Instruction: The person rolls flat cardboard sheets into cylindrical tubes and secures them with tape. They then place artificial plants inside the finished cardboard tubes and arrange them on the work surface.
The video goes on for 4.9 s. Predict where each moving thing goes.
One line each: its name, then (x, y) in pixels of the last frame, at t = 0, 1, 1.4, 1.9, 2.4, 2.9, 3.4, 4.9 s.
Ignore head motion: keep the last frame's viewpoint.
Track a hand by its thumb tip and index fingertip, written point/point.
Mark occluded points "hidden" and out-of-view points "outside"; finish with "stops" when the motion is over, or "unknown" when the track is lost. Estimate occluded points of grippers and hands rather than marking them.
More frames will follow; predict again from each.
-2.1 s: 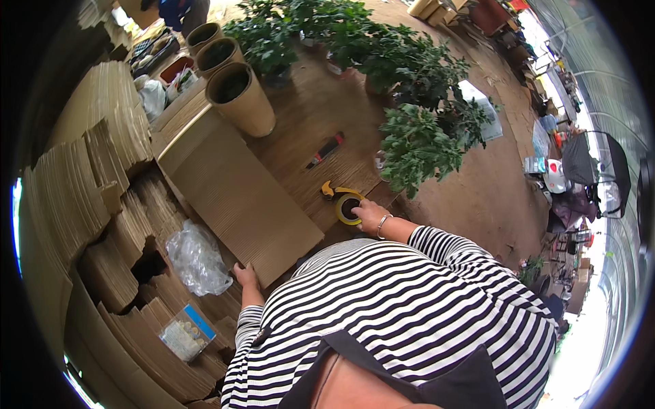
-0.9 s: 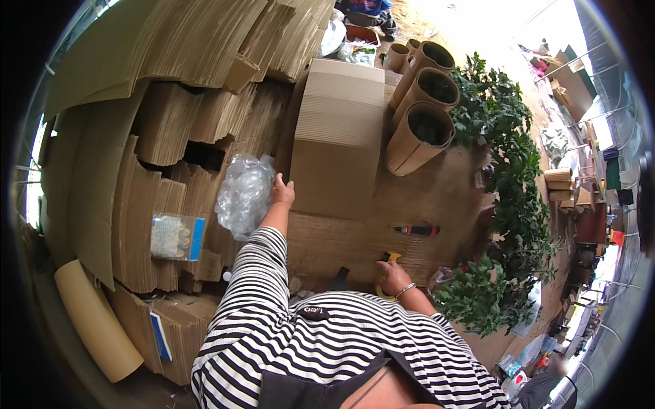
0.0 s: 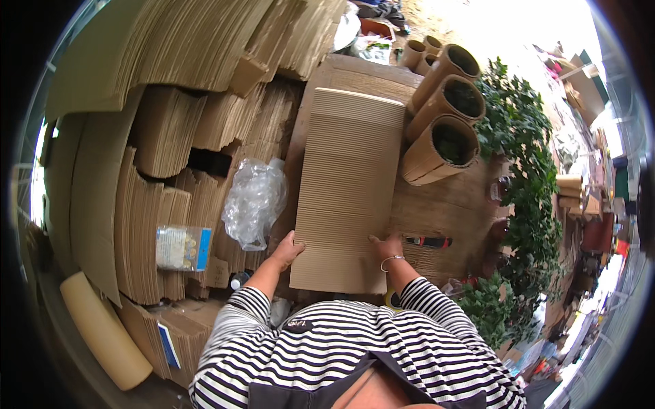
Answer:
long corrugated cardboard sheet: (346, 192) (351, 192) (365, 159) (348, 176) (346, 190) (346, 186) (339, 163) (339, 163)
leafy potted plant: (497, 133) (497, 133) (497, 133) (497, 133) (497, 133) (497, 133) (497, 133) (477, 129)
left hand: (307, 244)/(305, 233) (314, 144)/(316, 148) (315, 67)/(314, 58) (293, 168)/(287, 159) (322, 239)/(322, 216) (322, 247)/(322, 226) (314, 240)/(308, 227) (314, 253)/(300, 227)
right hand: (374, 242)/(391, 230) (396, 261)/(396, 254) (403, 233)/(407, 224) (380, 236)/(388, 233) (380, 245)/(386, 246) (387, 247)/(396, 235) (437, 178)/(449, 156) (445, 147)/(470, 145)

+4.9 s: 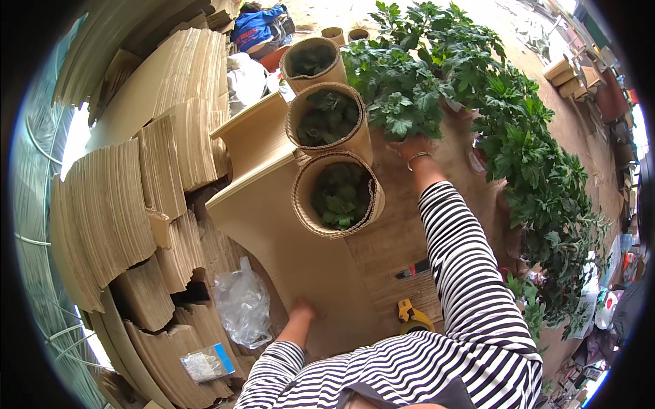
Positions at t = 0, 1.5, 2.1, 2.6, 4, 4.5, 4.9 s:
leafy potted plant: (405, 104) (476, 217) (493, 236) (493, 236) (493, 236) (493, 236) hidden
leafy potted plant: (364, 70) (364, 70) (364, 70) (389, 75) (450, 179) (410, 212) (410, 212)
right hand: (388, 146)/(416, 121) (443, 231)/(459, 218) (399, 236)/(425, 216) (370, 113)/(390, 90) (418, 203)/(440, 192) (394, 129)/(393, 111) (344, 67)/(336, 63)

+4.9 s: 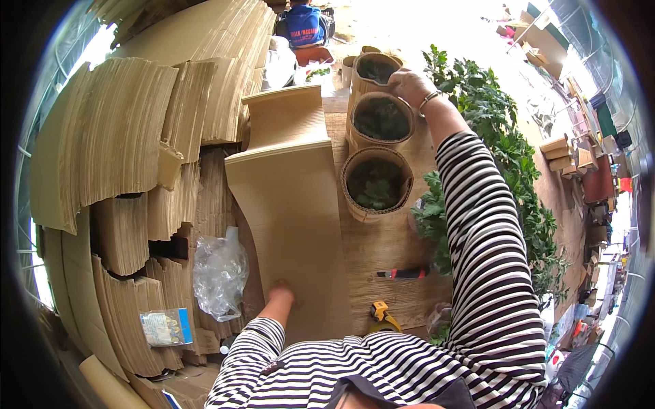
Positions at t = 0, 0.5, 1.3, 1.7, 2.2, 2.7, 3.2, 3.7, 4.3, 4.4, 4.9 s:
cardboard tube with plant inside: (374, 76) (415, 89) (421, 99) stops
cardboard tube with plant inside: (380, 123) (380, 123) (364, 112) (366, 92) (370, 87) (379, 84) stops
cardboard tube with plant inside: (377, 184) (377, 184) (377, 184) (377, 184) (377, 184) (377, 184) (400, 170) (380, 124) (361, 117) (354, 114) (354, 114)
right hand: (396, 88)/(391, 82) (422, 86)/(427, 83) (389, 114)/(389, 108) (383, 71)/(384, 67) (381, 78)/(381, 72) (398, 142)/(396, 130) (423, 144)/(424, 142) (407, 110)/(407, 106) (387, 86)/(395, 83) (392, 86)/(402, 82) (363, 164)/(366, 144)

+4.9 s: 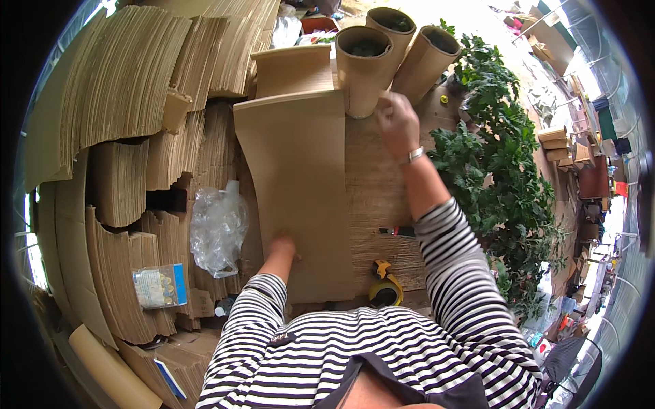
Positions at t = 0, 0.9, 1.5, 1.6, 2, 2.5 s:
cardboard tube with plant inside: (363, 70) (426, 95) (449, 93) (450, 94) (456, 93) (456, 93)
right hand: (372, 113)/(375, 94) (436, 84)/(446, 82) (459, 89)/(463, 87) (458, 90)/(463, 87) (431, 93)/(441, 81) (331, 272)/(331, 256)

